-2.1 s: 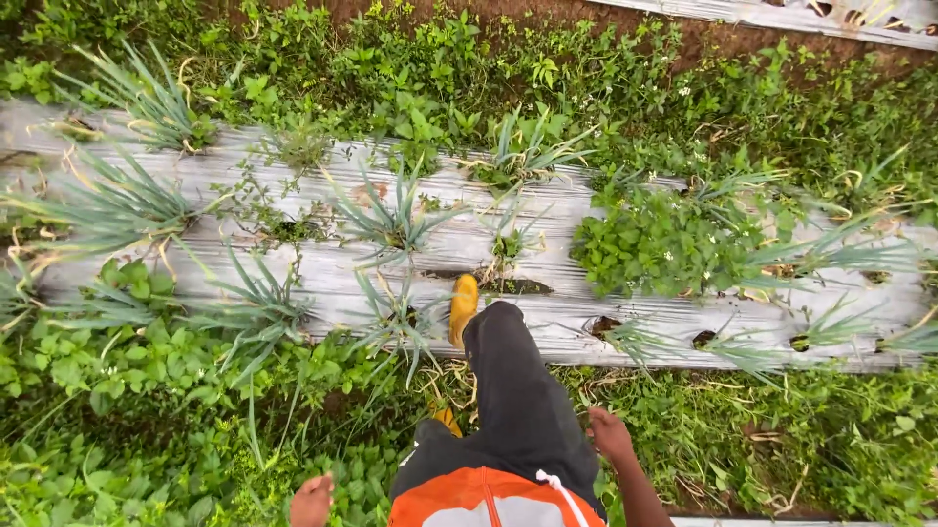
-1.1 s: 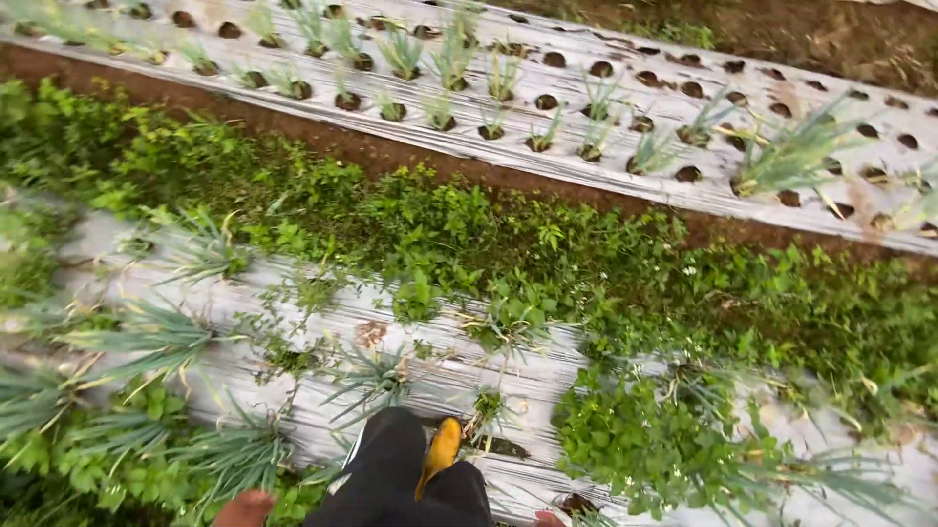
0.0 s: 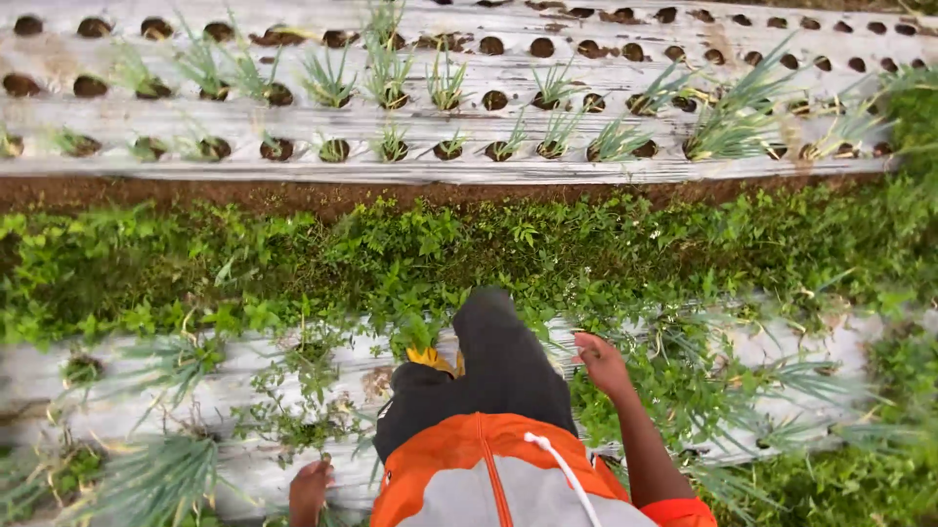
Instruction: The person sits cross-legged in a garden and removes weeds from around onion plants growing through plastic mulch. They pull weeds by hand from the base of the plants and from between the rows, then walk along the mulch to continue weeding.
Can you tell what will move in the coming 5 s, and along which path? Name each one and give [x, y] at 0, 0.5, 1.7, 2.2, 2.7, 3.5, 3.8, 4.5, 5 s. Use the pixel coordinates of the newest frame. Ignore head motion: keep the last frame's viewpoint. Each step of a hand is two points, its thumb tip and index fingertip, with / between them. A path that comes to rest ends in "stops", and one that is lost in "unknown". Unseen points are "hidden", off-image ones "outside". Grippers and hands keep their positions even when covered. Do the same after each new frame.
left hand: [327, 455]/[333, 464] [280, 290]/[281, 295] unknown
right hand: [580, 346]/[574, 336] [593, 244]/[587, 237] [642, 90]/[640, 107] outside outside outside outside outside outside

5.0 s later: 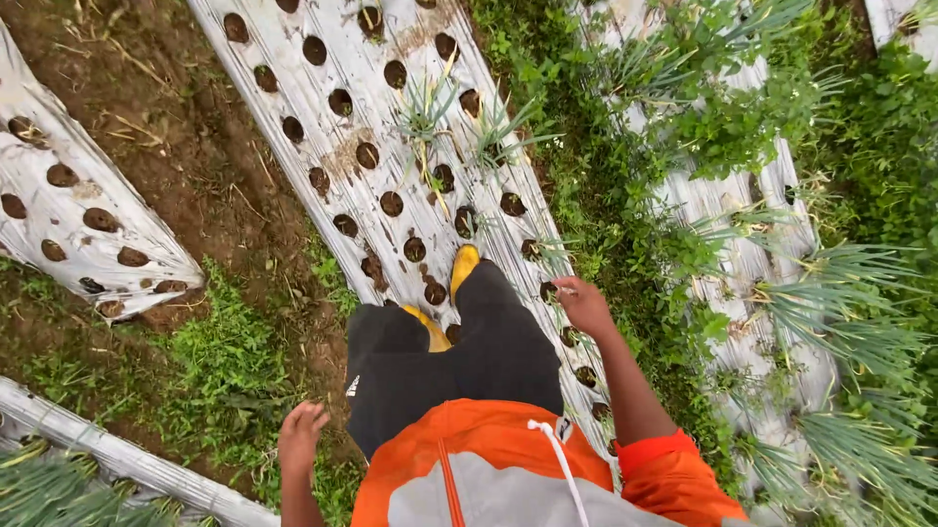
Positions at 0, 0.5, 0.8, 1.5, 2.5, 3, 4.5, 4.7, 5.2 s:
long withered yellow onion leaf: [438, 198] [438, 198] [438, 198] [438, 198] [438, 198] [435, 200] [416, 211] [416, 211] [387, 210]
left hand: [312, 413]/[308, 407] [330, 271]/[324, 265] [381, 200]/[377, 197] [396, 171]/[391, 159] [431, 163]/[415, 153] [421, 156]/[421, 161] [419, 162]/[420, 158] [420, 163]/[420, 158] [402, 177]/[401, 176]
right hand: [561, 296]/[554, 289] [484, 236]/[479, 237] [428, 199]/[434, 201] [420, 158]/[426, 157] [437, 151]/[439, 140] [439, 153]/[440, 154] stops

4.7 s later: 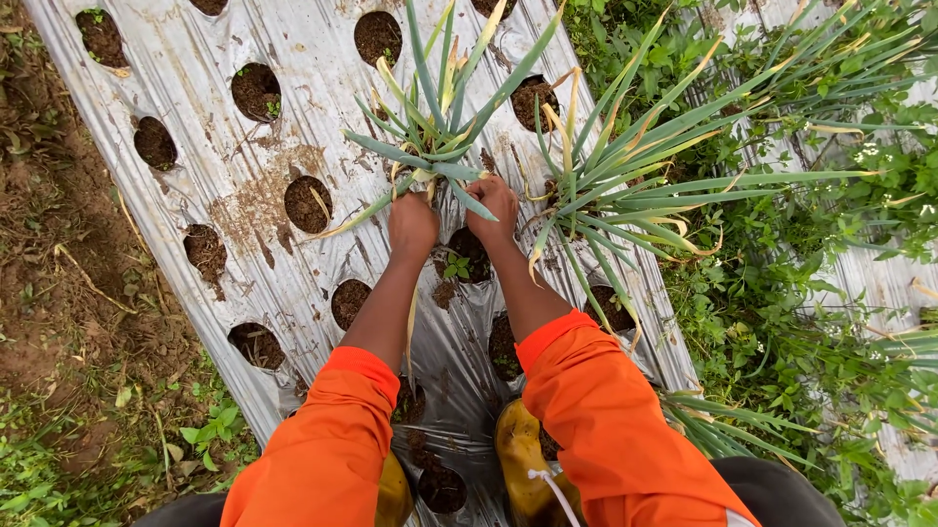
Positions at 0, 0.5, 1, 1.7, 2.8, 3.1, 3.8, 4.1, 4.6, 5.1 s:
long withered yellow onion leaf: [412, 310] [348, 310] [72, 370] [104, 372] stops
small wilted onion leaf piece: hidden hidden hidden hidden hidden hidden hidden [373, 223] [339, 241] hidden
left hand: [425, 211]/[426, 200] [384, 241]/[383, 237] [184, 310]/[183, 314] [305, 250]/[300, 229] [330, 245]/[325, 225] [318, 250]/[314, 221] [321, 217]/[320, 203] [384, 264]/[397, 250] [293, 257]/[296, 256] [143, 287]/[112, 278]
right hand: [470, 195]/[467, 194] [467, 192]/[466, 194] [475, 192]/[465, 199] [454, 173]/[460, 172] [466, 172]/[467, 181] [456, 175]/[455, 181] [396, 237]/[388, 236] [385, 224]/[376, 216] [394, 257]/[375, 249] [544, 340]/[540, 341]

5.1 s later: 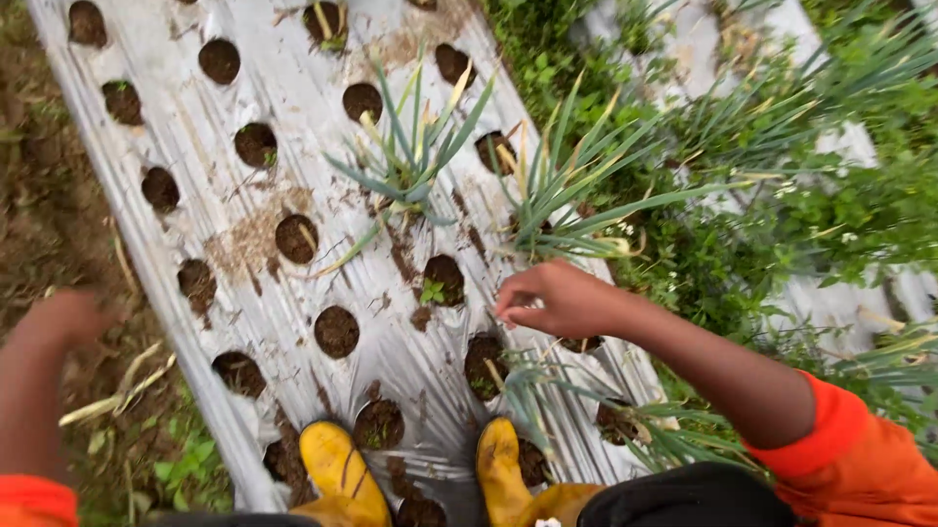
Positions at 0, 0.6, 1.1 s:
left hand: [133, 316]/[105, 309] [382, 190]/[388, 194] [383, 211]/[387, 205]
right hand: [500, 322]/[497, 325] [488, 336]/[477, 335] [490, 334]/[480, 330]

